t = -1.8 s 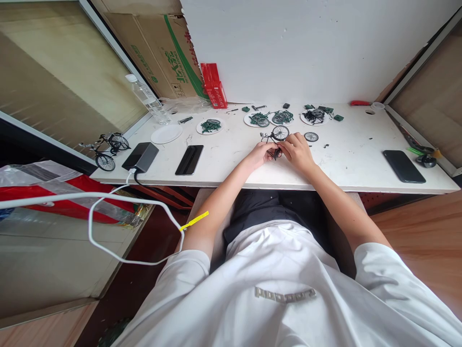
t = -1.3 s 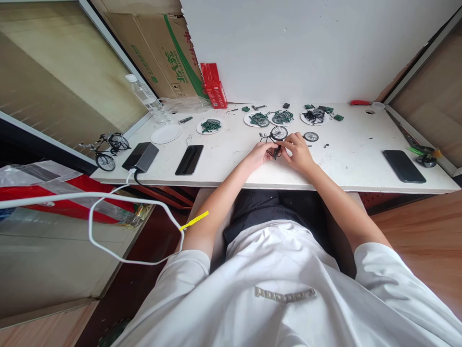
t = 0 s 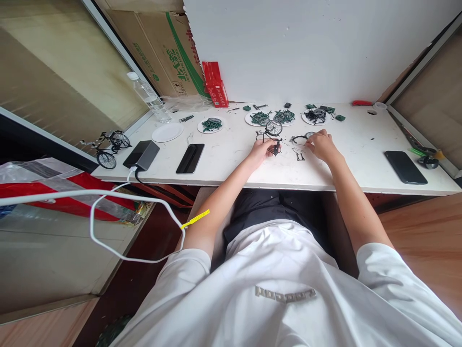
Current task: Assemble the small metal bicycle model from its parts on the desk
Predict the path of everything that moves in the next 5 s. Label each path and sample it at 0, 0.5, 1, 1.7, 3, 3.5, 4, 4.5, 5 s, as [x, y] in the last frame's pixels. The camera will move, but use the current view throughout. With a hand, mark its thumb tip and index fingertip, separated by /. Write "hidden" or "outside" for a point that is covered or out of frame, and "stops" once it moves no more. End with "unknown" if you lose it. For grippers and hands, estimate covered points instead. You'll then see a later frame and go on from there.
small thin screwdriver: hidden [290, 135] [282, 141] stops
right hand: [305, 143]/[306, 146] [294, 135]/[289, 134] [290, 142]/[281, 143] [291, 144]/[281, 144] [285, 144]/[282, 145] [284, 144]/[287, 149] stops

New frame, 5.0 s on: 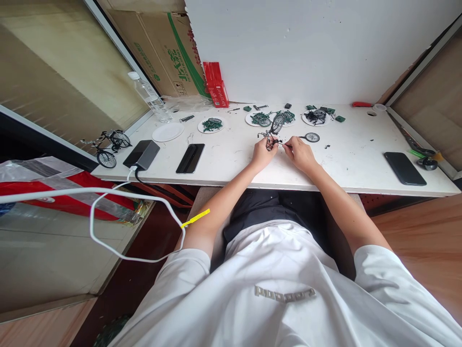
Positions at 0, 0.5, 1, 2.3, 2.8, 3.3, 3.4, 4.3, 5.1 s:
partly assembled black model bicycle: [274, 133] [274, 134] [274, 134] [275, 135] [275, 132] [272, 131] [272, 131] [282, 127] [275, 136]
left hand: [278, 145]/[277, 141] [277, 146]/[278, 141] [276, 146]/[277, 141] [278, 146]/[279, 140] [281, 143]/[279, 137] [283, 137]/[278, 136] [283, 137]/[279, 137] [285, 146]/[278, 139] [286, 153]/[280, 140]
right hand: [284, 147]/[286, 147] [283, 146]/[287, 148] [283, 147]/[285, 148] [284, 145]/[287, 145] [292, 138]/[289, 142] [282, 148]/[286, 141] [281, 148]/[286, 141] [287, 141]/[295, 143] [283, 149]/[287, 149]

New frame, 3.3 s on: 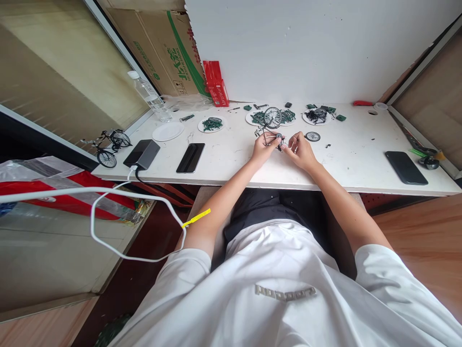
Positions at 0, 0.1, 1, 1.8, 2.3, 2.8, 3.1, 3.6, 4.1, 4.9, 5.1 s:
partly assembled black model bicycle: [272, 130] [273, 130] [283, 126] [275, 135] [276, 135] [273, 134] [269, 134] stops
small thin screwdriver: hidden hidden hidden hidden hidden hidden hidden [286, 142] [288, 143] [302, 134] [300, 135]
left hand: [284, 136]/[279, 135] [284, 136]/[279, 136] [285, 146]/[278, 138] [286, 152]/[281, 140] [283, 139]/[282, 140] [282, 140]/[279, 138] [280, 137]/[275, 136] stops
right hand: [282, 147]/[287, 140] [281, 147]/[287, 140] [288, 140]/[296, 142] [284, 148]/[287, 148] [284, 148]/[287, 147] [281, 148]/[287, 146] [294, 139]/[292, 142] [291, 146]/[288, 147] [290, 149]/[288, 147] [296, 144]/[300, 140] [293, 146]/[298, 143]

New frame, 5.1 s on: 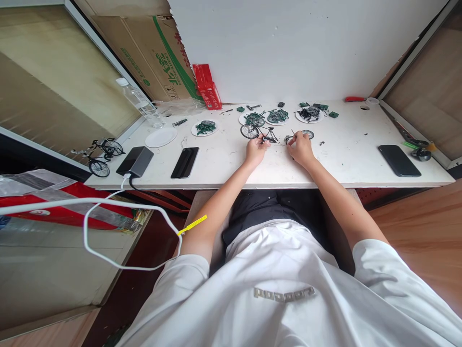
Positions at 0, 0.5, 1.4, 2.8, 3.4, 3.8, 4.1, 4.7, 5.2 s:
partly assembled black model bicycle: [261, 133] [259, 132] [262, 133] [270, 137] [270, 136] [263, 133] [257, 133] stops
small thin screwdriver: [294, 134] [310, 131] [315, 126] [284, 135] [284, 135] hidden hidden hidden hidden
left hand: [271, 139]/[267, 136] [268, 140]/[266, 135] [269, 142]/[268, 137] [275, 149]/[276, 142] [278, 146]/[276, 143] [271, 139]/[269, 138] [266, 135]/[265, 135] stops
right hand: [288, 145]/[292, 141] [309, 142]/[307, 137] [297, 139]/[313, 131] [276, 144]/[287, 144] [278, 145]/[287, 145] [285, 141]/[286, 139] [286, 145]/[288, 141] [279, 138]/[276, 132] [279, 138]/[276, 134]

